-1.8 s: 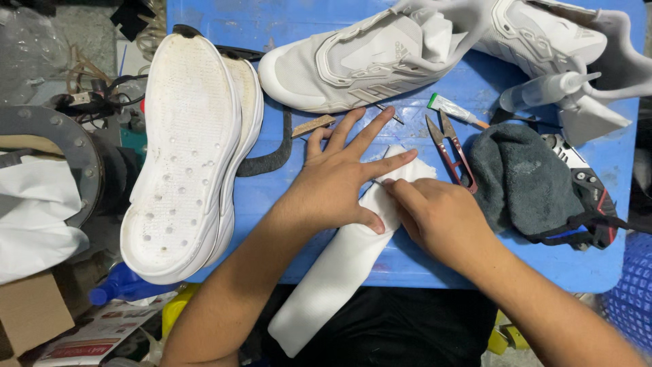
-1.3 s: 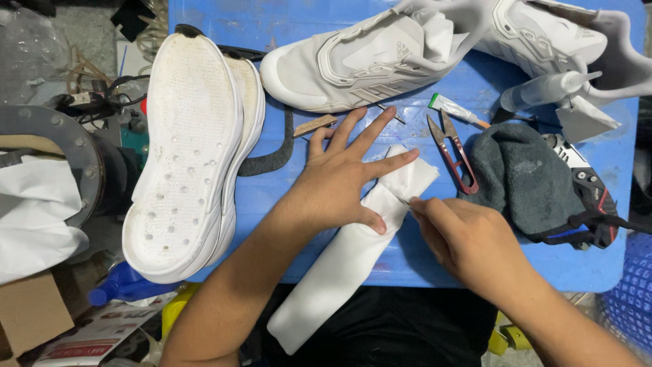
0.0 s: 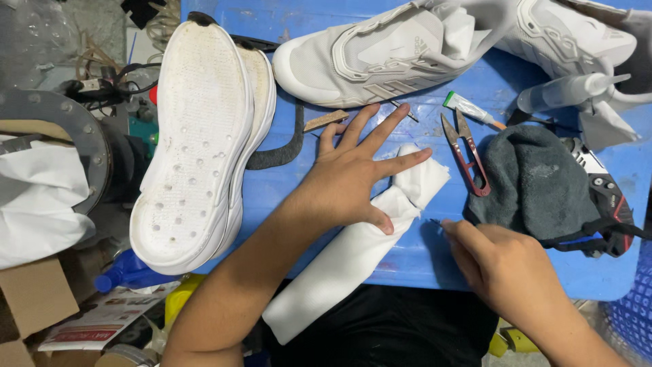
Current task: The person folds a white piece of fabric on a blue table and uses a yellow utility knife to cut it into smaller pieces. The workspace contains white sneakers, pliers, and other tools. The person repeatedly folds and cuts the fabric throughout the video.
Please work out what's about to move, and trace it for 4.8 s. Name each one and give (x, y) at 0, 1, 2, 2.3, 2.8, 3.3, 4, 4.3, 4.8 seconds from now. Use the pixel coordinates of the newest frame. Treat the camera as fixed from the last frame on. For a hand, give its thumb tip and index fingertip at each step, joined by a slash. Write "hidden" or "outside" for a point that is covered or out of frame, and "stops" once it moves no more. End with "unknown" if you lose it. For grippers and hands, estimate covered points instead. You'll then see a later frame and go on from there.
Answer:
folded white fabric strip: (348, 255) (347, 259) (335, 264) (329, 272) (387, 235) (381, 261) (390, 267) (379, 273) (374, 263)
yellow utility knife: (438, 222) (400, 187) (461, 212) (456, 168) (419, 194) (460, 176) (537, 165) (577, 166) outside
small white fabric piece: (422, 178) (424, 169) (425, 174) (416, 182) (405, 196) (421, 201) (475, 169) (497, 166) (453, 23)
left hand: (383, 241)/(428, 160) (382, 243)/(433, 156) (381, 248)/(436, 154) (381, 251)/(430, 147) (401, 232)/(384, 206) (396, 236)/(393, 224) (390, 252)/(390, 236) (381, 237)/(377, 228) (381, 238)/(373, 227)
right hand: (447, 244)/(444, 224) (412, 212)/(411, 193) (463, 234)/(465, 216) (438, 188)/(450, 166) (411, 208)/(419, 196) (415, 204)/(453, 199) (472, 170)/(507, 189) (515, 173)/(554, 168) (478, 23)/(483, 7)

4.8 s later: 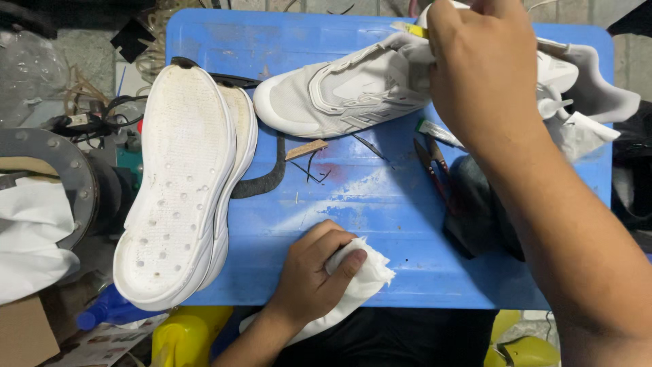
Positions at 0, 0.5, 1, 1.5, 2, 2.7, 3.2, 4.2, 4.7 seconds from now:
folded white fabric strip: (359, 282) (351, 278) (368, 263) (368, 265) (351, 275) (344, 279) stops
yellow utility knife: (414, 31) (485, 66) (452, 151) (447, 158) (414, 200) (370, 203) (401, 225) (368, 202) (386, 217)
small white fabric piece: (420, 56) (438, 65) stops
left hand: (364, 258)/(357, 247) (363, 220)/(356, 195) (399, 247)/(391, 179) (381, 227)/(391, 185) (375, 236)/(393, 202) (369, 249)/(390, 197) (370, 251)/(390, 190) stops
right hand: (442, 56)/(444, 43) (441, 115)/(464, 65) (410, 178)/(425, 168) (409, 186)/(425, 168) (416, 211)/(409, 202) (377, 231)/(384, 215) (411, 248)/(416, 238) (380, 229)/(380, 207) (400, 243)/(397, 226)

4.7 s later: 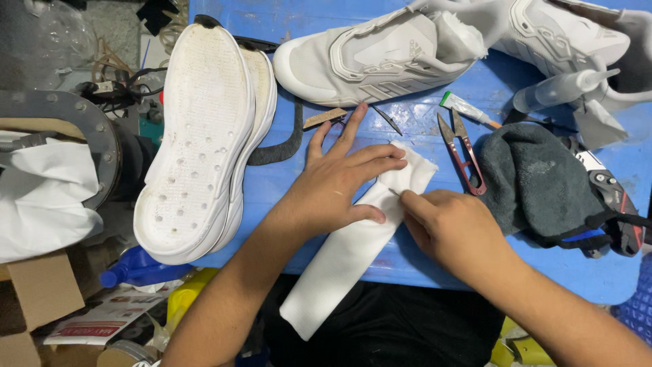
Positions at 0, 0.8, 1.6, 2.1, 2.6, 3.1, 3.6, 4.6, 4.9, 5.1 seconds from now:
folded white fabric strip: (349, 250) (350, 249) (349, 248) (348, 253) (342, 257) (342, 257) (334, 258) stops
yellow utility knife: (397, 194) (395, 190) (387, 185) (412, 202) (408, 201) (382, 183) (409, 199) (415, 197) (393, 190) (409, 198)
left hand: (382, 228)/(403, 164) (382, 230)/(404, 163) (379, 230)/(404, 161) (379, 230)/(404, 158) (379, 231)/(405, 159) (380, 231)/(407, 159) (377, 233)/(408, 159) (375, 239)/(408, 158) stops
right hand: (410, 221)/(407, 203) (409, 218)/(406, 199) (404, 214)/(400, 194) (421, 224)/(426, 210) (426, 227)/(424, 211) (403, 210)/(398, 190) (423, 222)/(422, 205) (431, 223)/(426, 209) (410, 214)/(407, 197) (426, 224)/(415, 204)

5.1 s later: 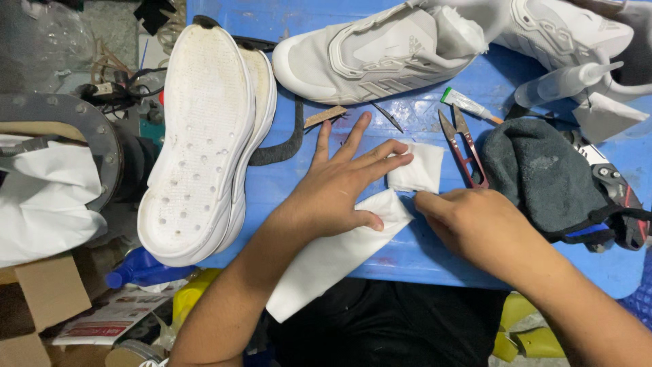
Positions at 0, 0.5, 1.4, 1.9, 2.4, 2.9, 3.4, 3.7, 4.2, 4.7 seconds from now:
folded white fabric strip: (334, 257) (332, 258) (335, 263) (362, 274) (371, 262) (371, 262) (371, 262) (371, 262) (371, 262) (379, 268)
yellow utility knife: (412, 197) (409, 196) (507, 110) (469, 16) (458, 29) (458, 39) (443, 49) (460, 43) (460, 40) (521, 72)
white sneaker: (385, 54) (385, 54) (385, 54) (385, 54) (385, 54) (410, 57) (400, 60) (396, 60) (391, 52) (391, 52)
small white fabric piece: (417, 168) (414, 170) (469, 95) (455, 31) (444, 43) (449, 32) (441, 23) (446, 44) (448, 46) (452, 49)
left hand: (379, 237)/(411, 156) (375, 239)/(409, 157) (381, 231)/(384, 192) (397, 201)/(400, 178) (413, 161)/(416, 141) (407, 48)/(428, 21) (407, 12)/(408, 1) (389, 4)/outside (388, 21)/outside (393, 221)/(377, 189)
right hand: (429, 223)/(418, 202) (425, 222)/(419, 207) (467, 122)/(486, 94) (472, 43)/(480, 13) (455, 56)/(472, 36) (462, 47)/(468, 37) (446, 53)/(448, 43) (449, 53)/(452, 40) (459, 56)/(442, 32) (463, 53)/(491, 82)

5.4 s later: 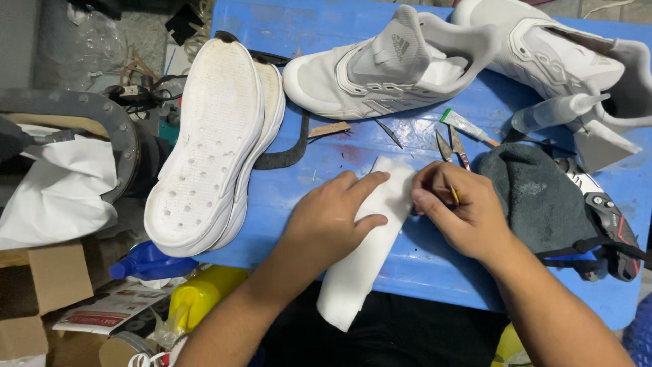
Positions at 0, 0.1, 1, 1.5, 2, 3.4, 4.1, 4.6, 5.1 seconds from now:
folded white fabric strip: (367, 245) (364, 244) (361, 227) stops
yellow utility knife: (453, 194) (452, 191) (394, 182) (367, 178) (396, 191) (423, 212) (369, 180) (399, 191) (373, 181)
left hand: (382, 221)/(384, 176) (382, 215)/(386, 173) (377, 204)/(390, 157) (371, 203)/(389, 157) (377, 202)/(390, 155) (375, 208)/(387, 156) stops
right hand: (416, 197)/(445, 201) (420, 204)/(446, 202) (404, 196)/(400, 181) (377, 202)/(383, 189) (409, 212)/(411, 202) (438, 235)/(433, 217) (388, 207)/(383, 190) (416, 219)/(416, 204) (392, 204)/(389, 185)

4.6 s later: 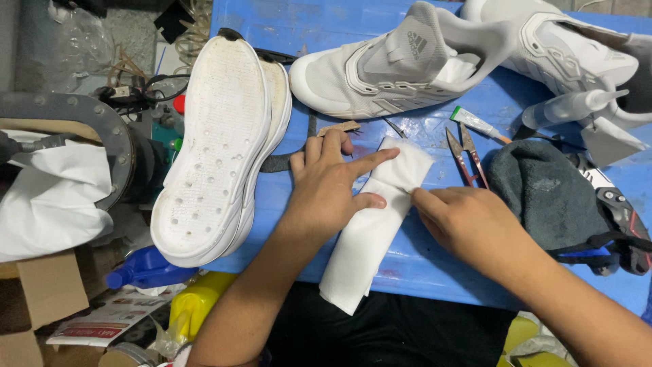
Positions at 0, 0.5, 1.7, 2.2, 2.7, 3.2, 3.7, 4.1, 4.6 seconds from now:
folded white fabric strip: (371, 226) (370, 227) (366, 235) (358, 244) (358, 244) (356, 245) (357, 244) (353, 252) (345, 255)
yellow utility knife: (405, 191) (380, 181) (418, 195) (428, 204) (408, 188) (400, 184) (409, 187) (437, 150) (528, 86)
small white fabric piece: hidden hidden (407, 164) (408, 164) (409, 160) (408, 156) (409, 155) (412, 168) (469, 98)
left hand: (383, 208)/(397, 155) (381, 210)/(397, 155) (384, 213)/(398, 153) (384, 213)/(399, 154) (384, 216)/(400, 153) (383, 218)/(399, 151) (381, 222)/(399, 147) (380, 233)/(411, 163) (369, 223)/(373, 168)
right hand: (424, 218)/(423, 204) (399, 204)/(396, 184) (433, 219)/(433, 200) (443, 226)/(438, 208) (429, 213)/(421, 197) (419, 207)/(414, 192) (421, 204)/(426, 192) (409, 181)/(433, 158) (483, 110)/(493, 91)

